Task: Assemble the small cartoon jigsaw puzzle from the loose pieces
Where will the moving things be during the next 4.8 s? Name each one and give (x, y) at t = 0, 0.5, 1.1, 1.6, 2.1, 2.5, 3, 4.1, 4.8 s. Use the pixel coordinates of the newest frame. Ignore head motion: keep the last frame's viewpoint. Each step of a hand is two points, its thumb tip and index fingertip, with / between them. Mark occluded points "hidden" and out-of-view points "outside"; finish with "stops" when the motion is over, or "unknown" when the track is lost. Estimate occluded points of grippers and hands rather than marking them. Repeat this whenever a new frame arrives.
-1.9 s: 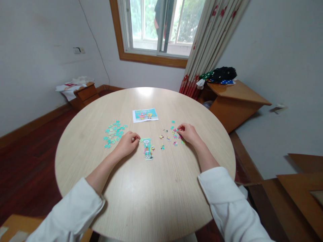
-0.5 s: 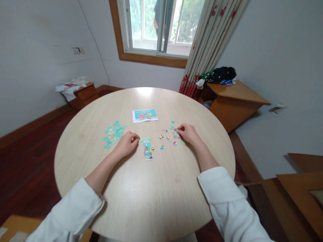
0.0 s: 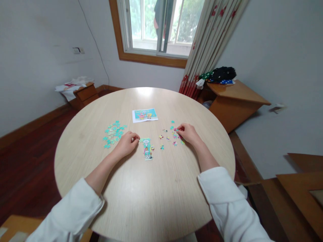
pink and teal puzzle piece: (176, 130) (176, 130) (174, 126) (160, 131) (153, 137) (157, 140) stops
left hand: (138, 139)/(140, 141) (138, 139)/(140, 141) (138, 139)/(140, 140) (139, 136)/(140, 138) (146, 140)/(147, 139) (142, 139)/(144, 137) (140, 138)/(143, 137) (139, 138)/(141, 138) (136, 137)/(140, 138)
right hand: (177, 131)/(176, 131) (177, 131)/(176, 131) (174, 129)/(171, 126) (159, 130)/(160, 130) (152, 135)/(153, 135) (157, 136)/(155, 137) (156, 140)/(155, 140) (157, 137)/(157, 138) (180, 132)/(180, 133)

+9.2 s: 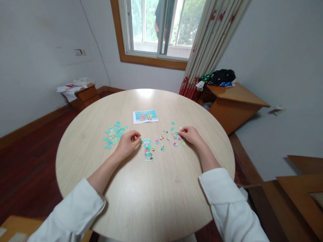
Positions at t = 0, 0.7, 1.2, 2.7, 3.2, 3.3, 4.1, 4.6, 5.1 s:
right hand: (178, 133)/(180, 135) (179, 133)/(180, 135) (179, 133)/(180, 135) (179, 133)/(180, 135) (181, 131)/(181, 133) (177, 132)/(177, 133) (172, 135)/(172, 133) stops

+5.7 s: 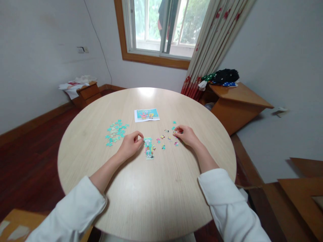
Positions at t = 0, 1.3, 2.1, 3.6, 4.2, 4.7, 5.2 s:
pale multicolored puzzle piece: (175, 132) (189, 130) (188, 131) (188, 131) hidden hidden hidden
left hand: (142, 139)/(143, 140) (140, 138)/(141, 139) (141, 138)/(142, 139) (137, 134)/(137, 134) (138, 132)/(142, 135) (138, 134)/(142, 137) (138, 134)/(142, 137)
right hand: (174, 134)/(174, 132) (190, 129)/(189, 128) (189, 130)/(189, 128) (190, 124)/(189, 125) (186, 127)/(182, 126) (180, 131)/(181, 131) (179, 133)/(181, 131)

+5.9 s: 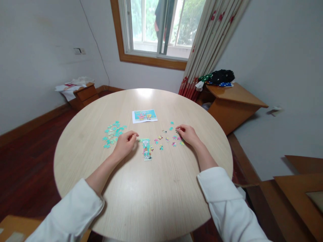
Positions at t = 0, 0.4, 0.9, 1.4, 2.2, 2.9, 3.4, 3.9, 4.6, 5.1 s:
right hand: (177, 130)/(175, 131) (177, 131)/(176, 128) (177, 131)/(178, 128) (177, 131)/(178, 128) (177, 131)/(178, 129) (184, 126)/(183, 126) (184, 128)/(186, 129) (182, 129)/(185, 131) (180, 130)/(182, 131) (179, 130)/(178, 132)

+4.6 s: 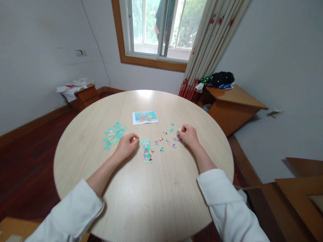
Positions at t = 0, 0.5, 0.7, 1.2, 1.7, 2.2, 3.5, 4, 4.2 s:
right hand: (180, 132)/(183, 133) (179, 132)/(179, 133) (179, 132)/(179, 133) (179, 132)/(181, 134) (175, 131)/(175, 129) (173, 133)/(170, 132) (182, 131)/(176, 130) (180, 131)/(179, 129) (182, 130)/(181, 128)

